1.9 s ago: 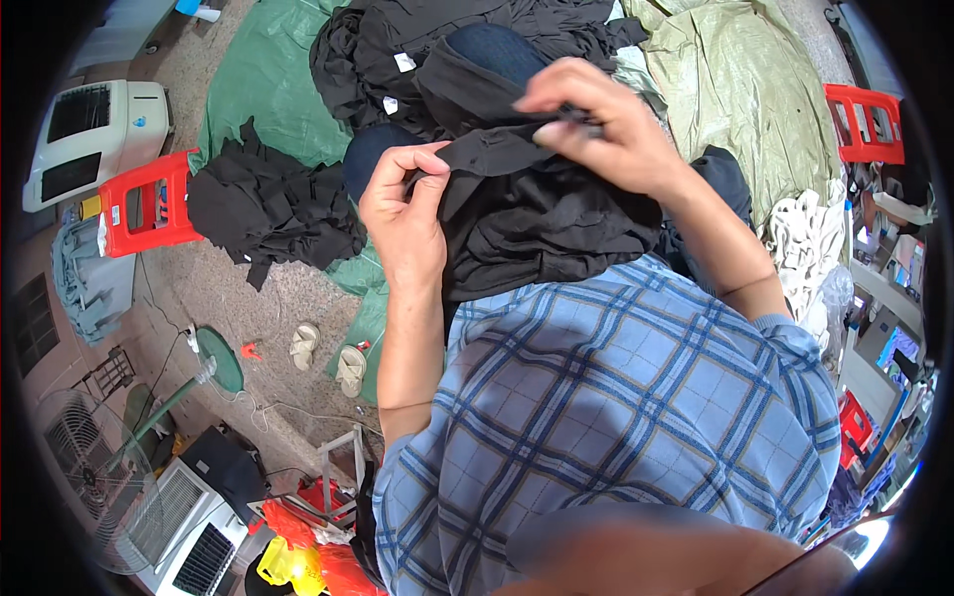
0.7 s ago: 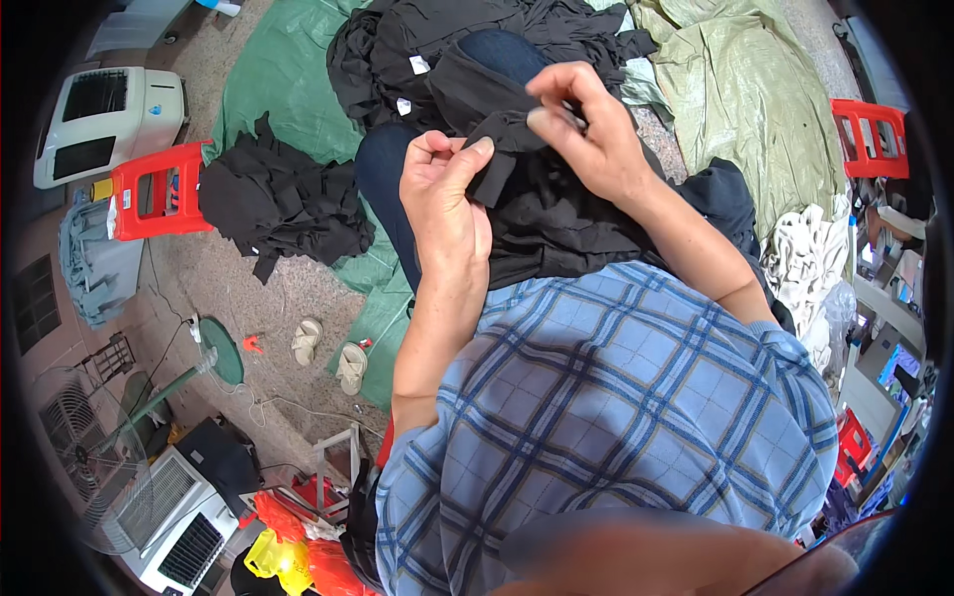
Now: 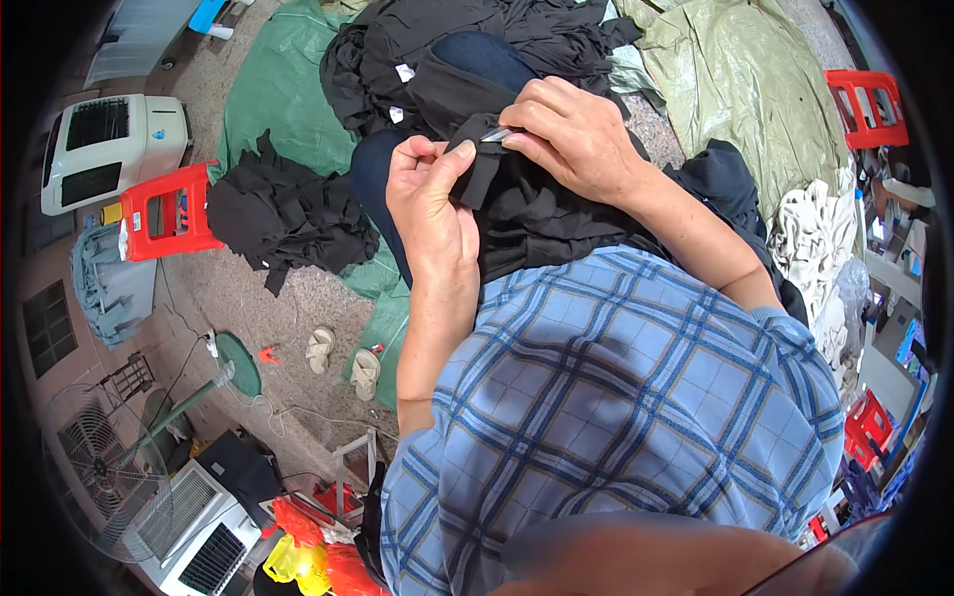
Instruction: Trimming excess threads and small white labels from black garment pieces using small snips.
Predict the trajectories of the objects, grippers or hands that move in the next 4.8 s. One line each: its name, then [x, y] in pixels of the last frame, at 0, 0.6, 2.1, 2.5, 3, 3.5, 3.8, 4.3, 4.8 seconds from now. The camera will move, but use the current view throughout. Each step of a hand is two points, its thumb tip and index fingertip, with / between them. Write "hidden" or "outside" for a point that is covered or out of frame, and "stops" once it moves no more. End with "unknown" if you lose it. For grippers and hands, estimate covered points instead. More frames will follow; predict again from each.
small metal thread snips: [501, 136] [497, 136] [537, 139] [526, 142] [540, 142] [521, 147] [530, 139] [573, 165] [583, 154]
left hand: [467, 147]/[431, 143] [466, 146]/[431, 142] [486, 156]/[483, 132] [483, 163]/[479, 137] [494, 160]/[467, 153] [502, 165]/[469, 157] [503, 165]/[471, 156] [491, 150]/[508, 142] [515, 159]/[510, 147]
right hand: [508, 140]/[514, 122] [512, 144]/[513, 121] [532, 156]/[539, 126] [531, 152]/[530, 126] [544, 154]/[538, 128] [529, 156]/[532, 130] [534, 147]/[543, 127] [568, 154]/[564, 137] [568, 147]/[577, 130]

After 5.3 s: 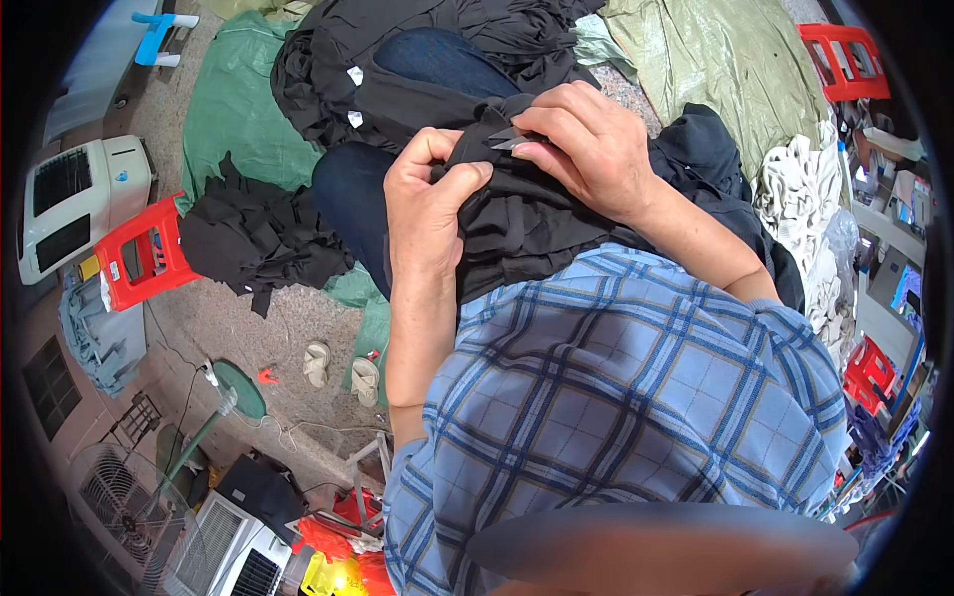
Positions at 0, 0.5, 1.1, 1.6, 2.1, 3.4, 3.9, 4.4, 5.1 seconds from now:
small metal thread snips: [511, 140] [505, 141] [492, 114] [527, 90] hidden [491, 146] [495, 142] [503, 138] [530, 99]
black garment: [525, 209] [529, 212] [531, 207] [495, 193] [514, 206] [512, 220] [512, 218] [511, 218] [504, 204]
left hand: [485, 167]/[469, 162] [493, 167]/[477, 166] [489, 165]/[468, 132] [416, 152]/[411, 105] [471, 168]/[456, 138] [479, 164]/[463, 133] [480, 162]/[464, 131] [475, 168]/[451, 117] [451, 183]/[442, 140]
right hand: [524, 150]/[528, 120] [522, 150]/[526, 124] [498, 135]/[499, 91] [497, 94]/[504, 79] [502, 112]/[482, 98] [504, 149]/[510, 127] [509, 148]/[513, 125] [498, 143]/[493, 120] [527, 105]/[506, 84]

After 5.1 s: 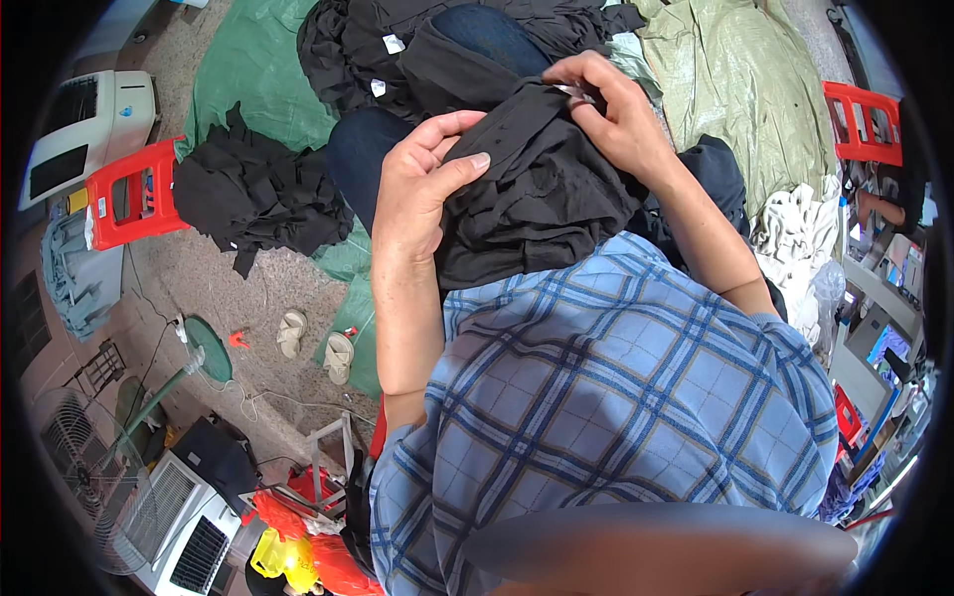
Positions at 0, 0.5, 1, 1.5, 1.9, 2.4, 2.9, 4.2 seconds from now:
small metal thread snips: [575, 95] [568, 75] [681, 101] [678, 93] [573, 69] [582, 36] [625, 29] outside
black garment: [534, 191] [502, 183] [527, 194] [536, 181] [491, 180] [482, 167] [467, 166] [165, 183]
left hand: [487, 159]/[483, 117] [446, 145]/[443, 112] [373, 257]/[372, 254] [450, 260]/[466, 201] [369, 176]/[380, 168] [340, 181]/[363, 169] [349, 167]/[349, 144] [162, 270]/[164, 273]
right hand: [571, 100]/[555, 76] [560, 92]/[545, 66] [643, 100]/[649, 91] [651, 101]/[649, 86] [568, 85]/[546, 48] [558, 48]/[552, 60] [603, 48]/[611, 40] [531, 2]/outside

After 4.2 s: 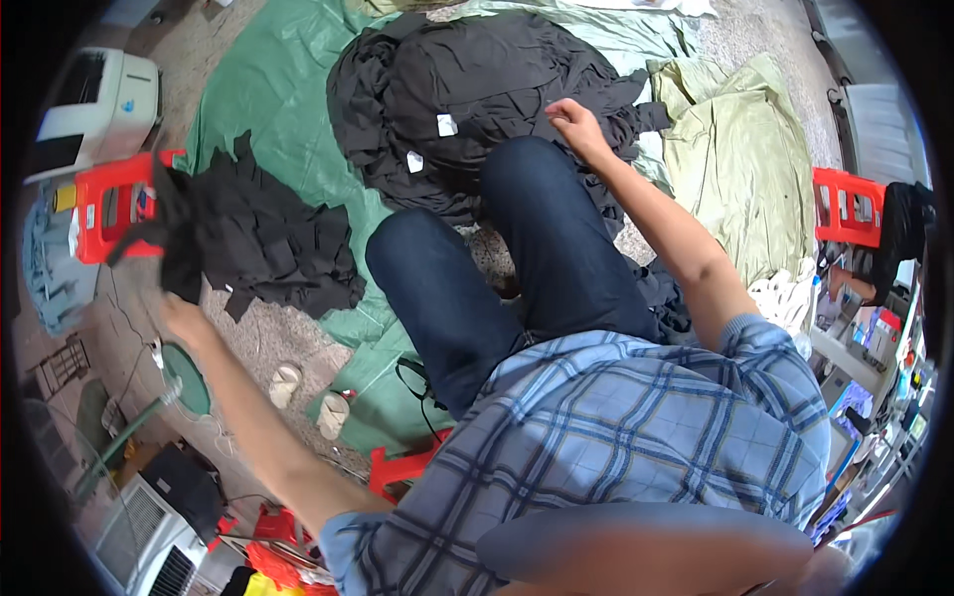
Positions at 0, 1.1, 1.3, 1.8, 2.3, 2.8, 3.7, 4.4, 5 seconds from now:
small metal thread snips: [558, 115] hidden hidden [589, 257] [672, 266] [475, 264] [546, 256] [549, 330] [546, 270]
black garment: [176, 231] [255, 279] stops
black garment: [499, 82] [610, 184] [570, 314] [540, 289] [505, 265] [505, 275] [524, 265] [519, 232] [512, 243]
left hand: [160, 319]/[159, 322] [450, 202]/[465, 184] [512, 409]/[508, 387] [543, 258]/[567, 229] [344, 337]/[333, 347] [417, 377]/[383, 338] [440, 315]/[448, 300] [499, 270]/[514, 271] [506, 285]/[493, 270]
right hand: [533, 119]/[531, 112] [889, 343]/[878, 323] [872, 251]/[869, 221] [588, 266]/[575, 253] [684, 275]/[682, 265] [469, 264]/[459, 262] [524, 258]/[522, 256] [553, 301]/[535, 291] [557, 277]/[554, 253]

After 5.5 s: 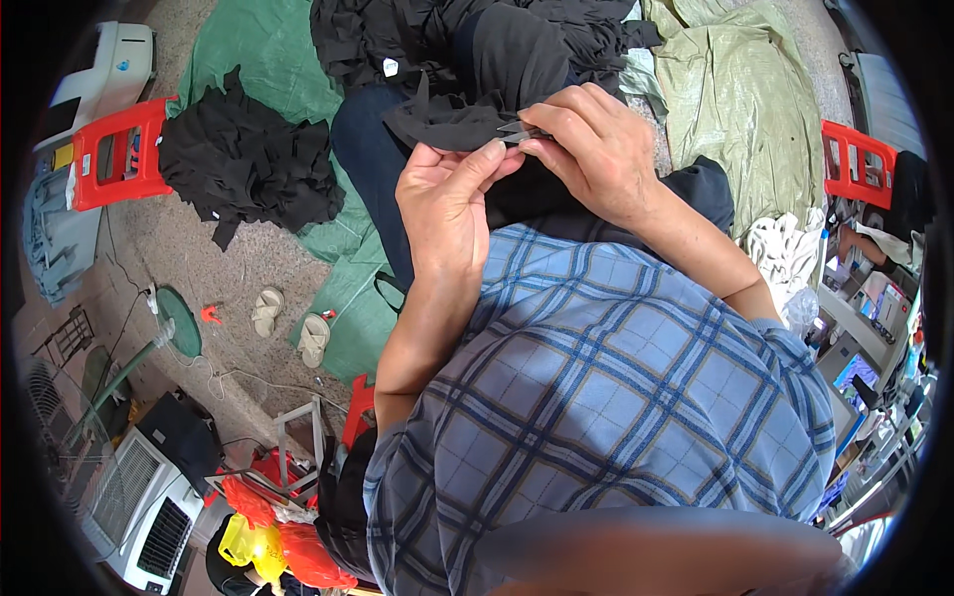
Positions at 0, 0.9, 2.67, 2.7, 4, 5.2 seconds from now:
small metal thread snips: [516, 131] [519, 181] [528, 130] [527, 132] [497, 110] [499, 111]
black garment: [507, 131] [506, 122] [505, 109] [502, 109] [506, 118] [508, 111]
left hand: [493, 141]/[478, 127] [478, 131]/[488, 119] [465, 125]/[470, 105] [463, 124]/[469, 105] [466, 122]/[492, 131] [463, 121]/[490, 128]
right hand: [530, 146]/[532, 116] [527, 173]/[525, 152] [527, 141]/[532, 105] [523, 143]/[526, 109] [520, 125]/[517, 90] [518, 126]/[514, 84]

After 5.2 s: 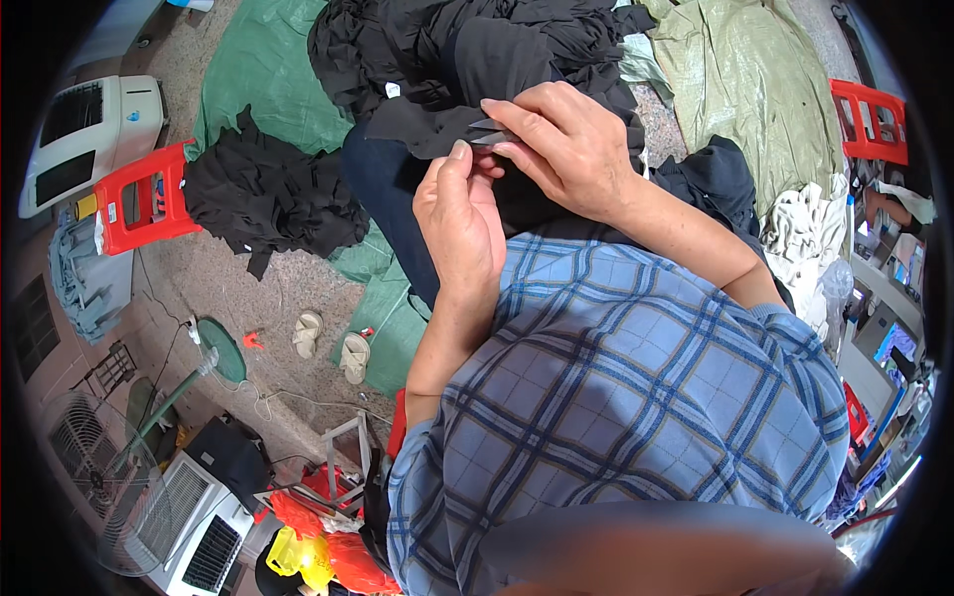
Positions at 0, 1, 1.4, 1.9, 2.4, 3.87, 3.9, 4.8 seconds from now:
small metal thread snips: [487, 133] [498, 129] [496, 206] [546, 125] [484, 139] [482, 133] [482, 133] [533, 133]
left hand: [454, 148]/[482, 150] [457, 145]/[485, 150] [449, 136]/[458, 124] [436, 149]/[449, 140] [453, 154]/[464, 142] [454, 145]/[466, 130] [454, 145]/[466, 130] [411, 149]/[431, 135]
right hand: [510, 144]/[496, 105] [512, 139]/[503, 108] [516, 186]/[502, 173] [550, 139]/[537, 104] [507, 144]/[487, 111] [502, 138]/[492, 111] [502, 139]/[491, 110] [536, 137]/[532, 118]

